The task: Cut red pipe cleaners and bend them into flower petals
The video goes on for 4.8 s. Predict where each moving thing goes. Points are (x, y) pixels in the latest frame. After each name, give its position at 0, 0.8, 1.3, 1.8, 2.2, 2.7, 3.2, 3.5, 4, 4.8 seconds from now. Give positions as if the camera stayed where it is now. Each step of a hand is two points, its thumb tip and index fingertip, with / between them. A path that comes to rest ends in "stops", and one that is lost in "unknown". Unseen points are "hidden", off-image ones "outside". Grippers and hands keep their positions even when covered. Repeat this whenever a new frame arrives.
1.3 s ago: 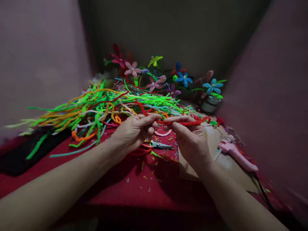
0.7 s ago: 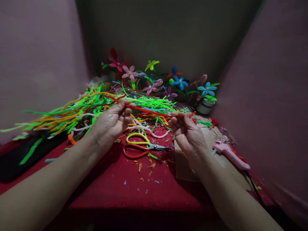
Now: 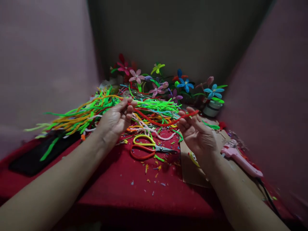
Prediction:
red pipe cleaner: (161, 124) (200, 164) (167, 192) (169, 191) (168, 183) (163, 179) (159, 163) (159, 159) (158, 160) (190, 199)
red and yellow scissors: (152, 148) (152, 148) (152, 148) (152, 148) (155, 148) (153, 139) (156, 128) (157, 129) (156, 128) (153, 118)
left hand: (127, 101)/(129, 99) (161, 126)/(161, 126) (164, 133)/(164, 131) (163, 132)/(162, 133) (147, 145)/(149, 145) (146, 141)/(144, 141) (144, 135)/(146, 133) (144, 134)/(147, 133) (142, 133)/(145, 131) (163, 134)/(160, 127)
right hand: (192, 116)/(193, 111) (160, 137)/(165, 141) (165, 132)/(168, 136) (164, 133)/(166, 136) (165, 134)/(165, 134) (173, 127)/(174, 128) (179, 122)/(182, 124) (178, 124)/(180, 125) (177, 124)/(179, 124) (163, 138)/(163, 144)

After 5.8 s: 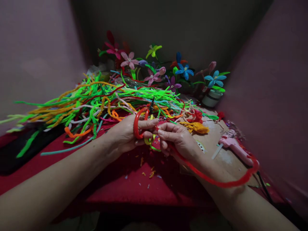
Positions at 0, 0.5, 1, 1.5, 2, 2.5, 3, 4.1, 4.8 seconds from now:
red pipe cleaner: (207, 178) (197, 153) (200, 155) (199, 155) (202, 158) (199, 162) (148, 123) (144, 93) (159, 125)
red and yellow scissors: (148, 117) (153, 115) (158, 126) (161, 128) (151, 129) (147, 137) stops
left hand: (160, 121)/(152, 128) (153, 132)/(147, 131) (154, 139)/(150, 139) (154, 143)/(154, 142) (145, 132)/(143, 133) (159, 121)/(158, 125) unknown
right hand: (158, 131)/(159, 134) (175, 116)/(175, 119) (176, 115)/(178, 120) (173, 119)/(176, 122) (172, 119)/(174, 123) (158, 130)/(159, 135) (158, 134)/(152, 138) (165, 122)/(162, 127) (162, 128)/(161, 131)

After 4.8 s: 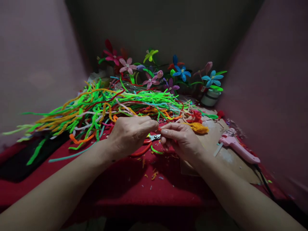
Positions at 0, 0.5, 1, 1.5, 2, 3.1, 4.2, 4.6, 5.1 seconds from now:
red pipe cleaner: (158, 128) (148, 124) (160, 104) (159, 101) (157, 97) (156, 97) (156, 101) (141, 107) (128, 106)
red and yellow scissors: (150, 139) (150, 139) (150, 139) (148, 134) (151, 124) (152, 123) (149, 142) (144, 144) (144, 144)
right hand: (161, 131)/(160, 134) (165, 132)/(169, 135) (182, 114)/(179, 114) (179, 115)/(178, 116) (178, 116)/(178, 117) (174, 118)/(176, 120) (175, 113)/(178, 117) (161, 125)/(162, 133) (160, 131)/(158, 130)

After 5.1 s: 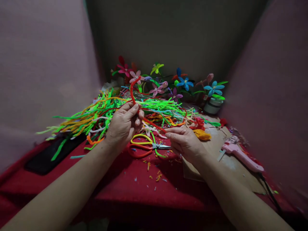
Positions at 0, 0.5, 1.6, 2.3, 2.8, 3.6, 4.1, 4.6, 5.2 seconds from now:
red pipe cleaner: (139, 113) (135, 107) (157, 119) (155, 120) (155, 120) (154, 120) (152, 122) (147, 124) (155, 121)
left hand: (141, 107)/(141, 107) (131, 105)/(132, 105) (162, 124)/(161, 125) (159, 122)/(157, 121) (160, 123)/(159, 123) (162, 124)/(159, 128) (157, 118)/(153, 119) (140, 108)/(141, 110) (164, 130)/(159, 135)
right hand: (165, 135)/(164, 134) (175, 125)/(170, 121) (161, 125)/(158, 128) (163, 129)/(162, 131) (160, 132)/(157, 136) (157, 133)/(158, 137) (153, 140)/(158, 141) (151, 142)/(156, 146) (156, 137)/(159, 141)

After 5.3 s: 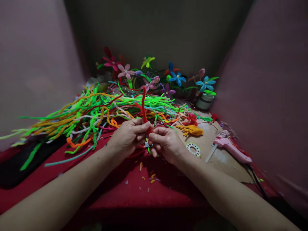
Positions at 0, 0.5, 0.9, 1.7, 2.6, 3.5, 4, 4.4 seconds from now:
red pipe cleaner: (145, 117) (144, 120) (147, 121) (147, 121) (147, 129) (150, 131) (146, 129) (153, 132)
left hand: (153, 125)/(151, 129) (150, 122)/(146, 130) (154, 127)/(151, 124) (153, 125)/(146, 131) (151, 126)/(146, 130) (150, 132)/(148, 133) (152, 133)/(148, 135) (148, 135)/(150, 139)
right hand: (149, 135)/(152, 138) (145, 139)/(147, 142) (147, 136)/(151, 138) (148, 137)/(151, 141) (149, 137)/(148, 141) (150, 137)/(151, 139) (149, 136)/(153, 141) (151, 140)/(155, 143)

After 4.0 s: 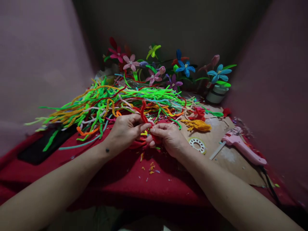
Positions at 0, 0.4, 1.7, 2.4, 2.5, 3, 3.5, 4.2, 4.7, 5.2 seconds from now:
red pipe cleaner: (147, 122) (154, 125) (148, 121) (151, 119) (150, 121) (151, 119) (151, 130) (150, 130) (151, 135) (151, 132)
left hand: (152, 126)/(149, 128) (148, 128)/(151, 132) (152, 131)/(146, 136) (152, 124)/(147, 128) (151, 124)/(144, 130) (151, 121)/(148, 127) (150, 128)/(150, 132) (151, 124)/(151, 127) stops
right hand: (149, 129)/(153, 134) (150, 133)/(154, 136) (152, 133)/(151, 140) (150, 130)/(151, 135) (148, 130)/(149, 135) (150, 128)/(153, 140) (156, 124)/(151, 117) (149, 129)/(149, 134) (149, 128)/(152, 130) (148, 131)/(150, 136)

